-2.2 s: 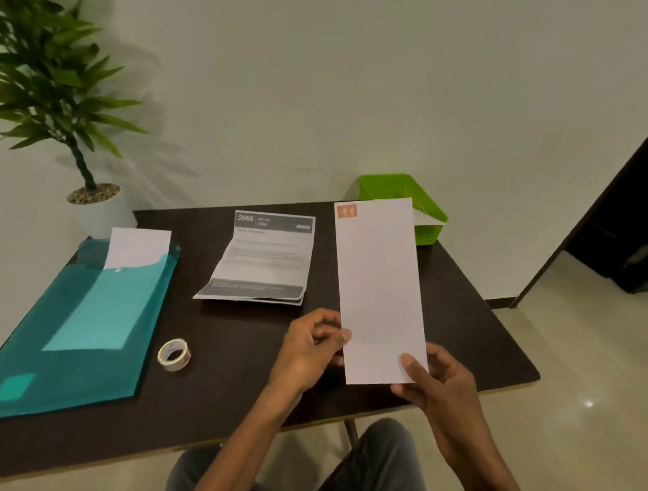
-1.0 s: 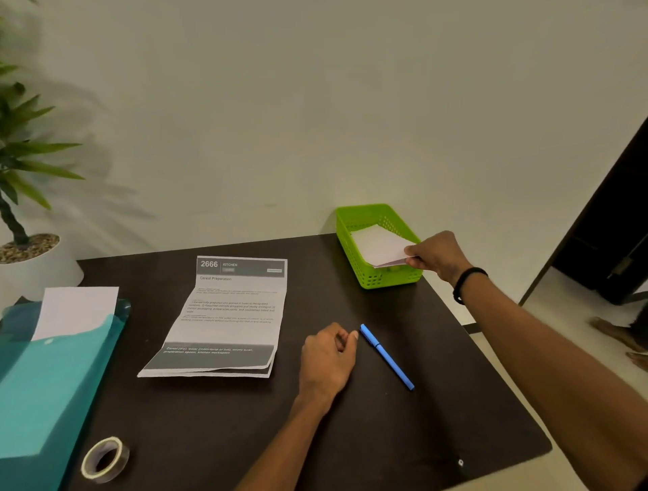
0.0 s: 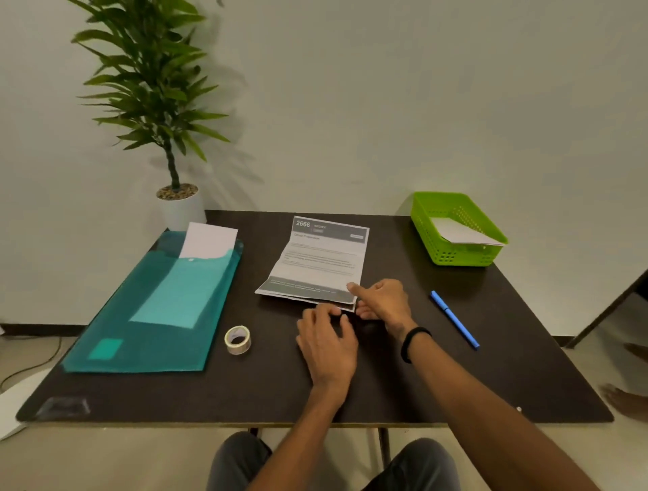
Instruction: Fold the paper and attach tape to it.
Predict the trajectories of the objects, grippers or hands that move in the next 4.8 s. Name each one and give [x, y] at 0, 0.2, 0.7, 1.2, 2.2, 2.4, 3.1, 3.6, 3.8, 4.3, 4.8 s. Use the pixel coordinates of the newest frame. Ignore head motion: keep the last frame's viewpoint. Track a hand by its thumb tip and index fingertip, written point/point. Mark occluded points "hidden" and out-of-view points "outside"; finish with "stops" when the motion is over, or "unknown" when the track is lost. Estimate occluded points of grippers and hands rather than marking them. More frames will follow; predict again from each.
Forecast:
printed sheet numbered 2666: [319, 261] [318, 262] [319, 258] [326, 264] [354, 339] [355, 351] [363, 358] [357, 369] [355, 370] [368, 401] [360, 372]
left hand: [345, 317]/[340, 312] [349, 321]/[340, 309] [345, 312]/[329, 295] [349, 311]/[328, 291] [308, 307]/[314, 297] [318, 318]/[317, 300] [303, 311]/[308, 301] [299, 304]/[310, 311] [321, 317]/[314, 305] [361, 332]/[361, 332] [310, 316]/[311, 317]
right hand: [348, 286]/[360, 304] [352, 299]/[363, 300] [340, 289]/[354, 294] [370, 293]/[373, 290] [419, 368]/[412, 362] [405, 330]/[402, 314] [396, 317]/[396, 305] [405, 312]/[395, 316] [378, 326]/[386, 310] [368, 336]/[368, 330] [382, 318]/[382, 322]

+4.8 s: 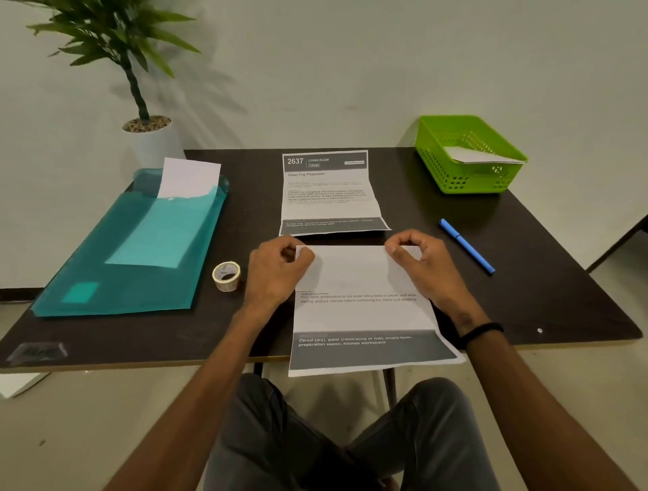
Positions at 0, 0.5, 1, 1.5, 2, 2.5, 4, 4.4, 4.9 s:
printed sheet numbered 2666: [364, 306] [351, 291] [362, 269] [364, 278] [360, 299] [365, 298] [338, 287] [345, 273] [357, 291]
left hand: [307, 247]/[308, 248] [277, 236]/[283, 237] [299, 247]/[295, 241] [290, 244]/[298, 240] [312, 251]/[310, 252] [337, 258]/[339, 259] [274, 244]/[273, 239] [293, 261]/[282, 242] [289, 282]/[301, 274]
right hand: [388, 244]/[388, 249] [396, 237]/[399, 235] [398, 244]/[398, 230] [408, 249]/[400, 241] [387, 256]/[393, 243] [391, 253]/[396, 239] [376, 277]/[382, 234] [387, 266]/[392, 243] [424, 302]/[398, 284]

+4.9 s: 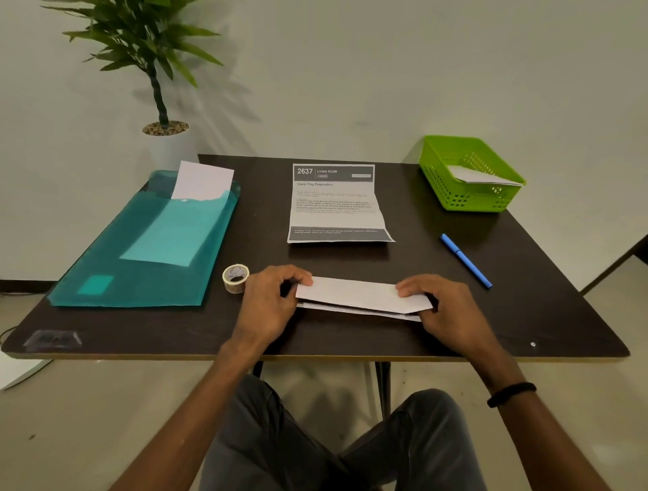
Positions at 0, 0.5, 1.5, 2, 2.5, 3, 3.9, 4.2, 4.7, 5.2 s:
printed sheet numbered 2666: [360, 298] [363, 298] [357, 296] [323, 293] stops
plain white envelope: [183, 211] [183, 211] [183, 211] [183, 211] [183, 211] [181, 212] [171, 215] [173, 215] [188, 135] [282, 109]
left hand: [296, 285]/[308, 278] [332, 295]/[338, 289] [324, 296]/[300, 274] [301, 273]/[296, 256] [210, 206]/[205, 197] [211, 224]/[207, 216] [211, 223]/[203, 214] [209, 223]/[204, 217] [210, 223]/[205, 216] [219, 180]/[214, 215]
right hand: [424, 312]/[400, 293] [352, 305]/[345, 289] [404, 297]/[403, 279] [361, 278]/[363, 261] [231, 197]/[230, 190] [222, 178]/[223, 162] [211, 186]/[210, 170] [210, 188]/[210, 186] [243, 107]/[239, 105] [344, 40]/[347, 39]

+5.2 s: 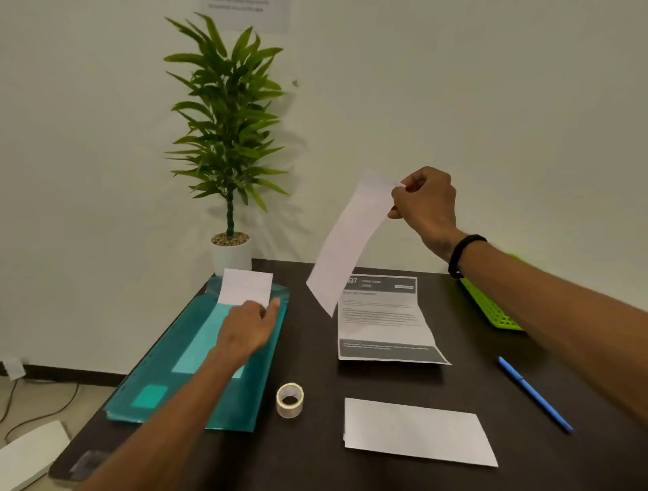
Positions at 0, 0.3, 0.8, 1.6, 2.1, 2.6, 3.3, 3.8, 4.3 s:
plain white envelope: [349, 243] [409, 305] [443, 398] [434, 469] [440, 479] [443, 488] [440, 490] [404, 483] [342, 377]
left hand: [281, 295]/[270, 326] [448, 264]/[411, 224] [416, 318]/[406, 292] [380, 387]/[371, 357] [382, 382]/[376, 363] [374, 376]/[372, 370] [367, 368]/[365, 374] [396, 356]/[392, 367] [382, 374]/[360, 331]
right hand: [403, 192]/[404, 191] [428, 213]/[433, 212] [463, 308]/[465, 279] [430, 370]/[428, 361] [427, 367]/[430, 362] [425, 372]/[429, 376] [417, 371]/[422, 351] [424, 383]/[423, 378] [437, 392]/[429, 374]

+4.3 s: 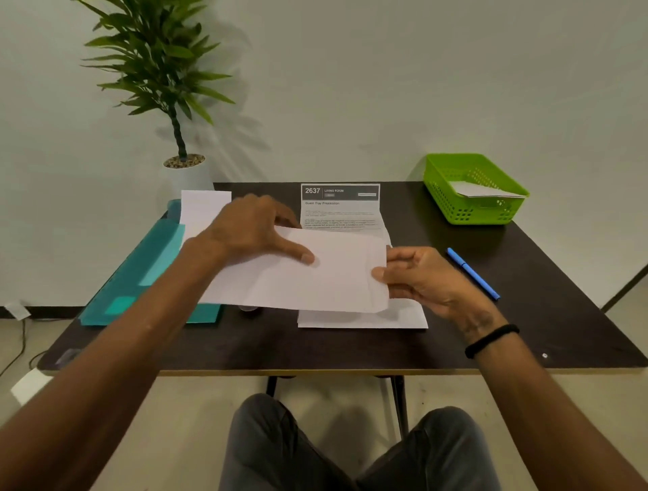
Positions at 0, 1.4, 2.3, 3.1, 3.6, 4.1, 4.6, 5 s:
printed sheet numbered 2666: [362, 318] [362, 318] [361, 305] [386, 261] [411, 231] [395, 240] [388, 219] hidden
plain white envelope: [289, 270] [313, 269] [287, 246] [276, 223] [267, 230] [272, 232] [299, 233] [297, 234]
left hand: [317, 260]/[304, 228] [344, 309]/[362, 236] [305, 286]/[307, 207] [294, 259]/[277, 187] [295, 265]/[290, 191] [304, 272]/[310, 197] [332, 270]/[335, 196] [340, 270]/[345, 198]
right hand: [375, 275]/[371, 262] [370, 275]/[376, 263] [393, 335]/[407, 298] [427, 275]/[426, 255] [445, 263]/[448, 250] [426, 260]/[430, 245] [385, 236]/[396, 234] [375, 241]/[370, 233]

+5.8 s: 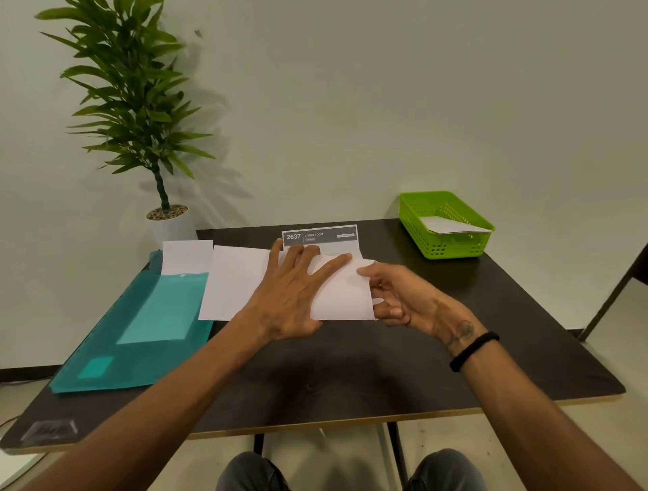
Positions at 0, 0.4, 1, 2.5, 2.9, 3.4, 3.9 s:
plain white envelope: [289, 286] [289, 304] [346, 338] [352, 348] [351, 346] [345, 345] [351, 344]
left hand: [329, 319]/[340, 252] [354, 322]/[327, 245] [320, 277]/[309, 262] [318, 283]/[322, 279] [317, 282]/[312, 274] [306, 276]/[304, 268] [304, 280]/[305, 269]
right hand: [359, 278]/[357, 290] [357, 270]/[364, 268] [342, 267]/[357, 248] [322, 280]/[335, 264] [328, 281]/[337, 263] [345, 279]/[345, 258] [341, 266]/[344, 258]

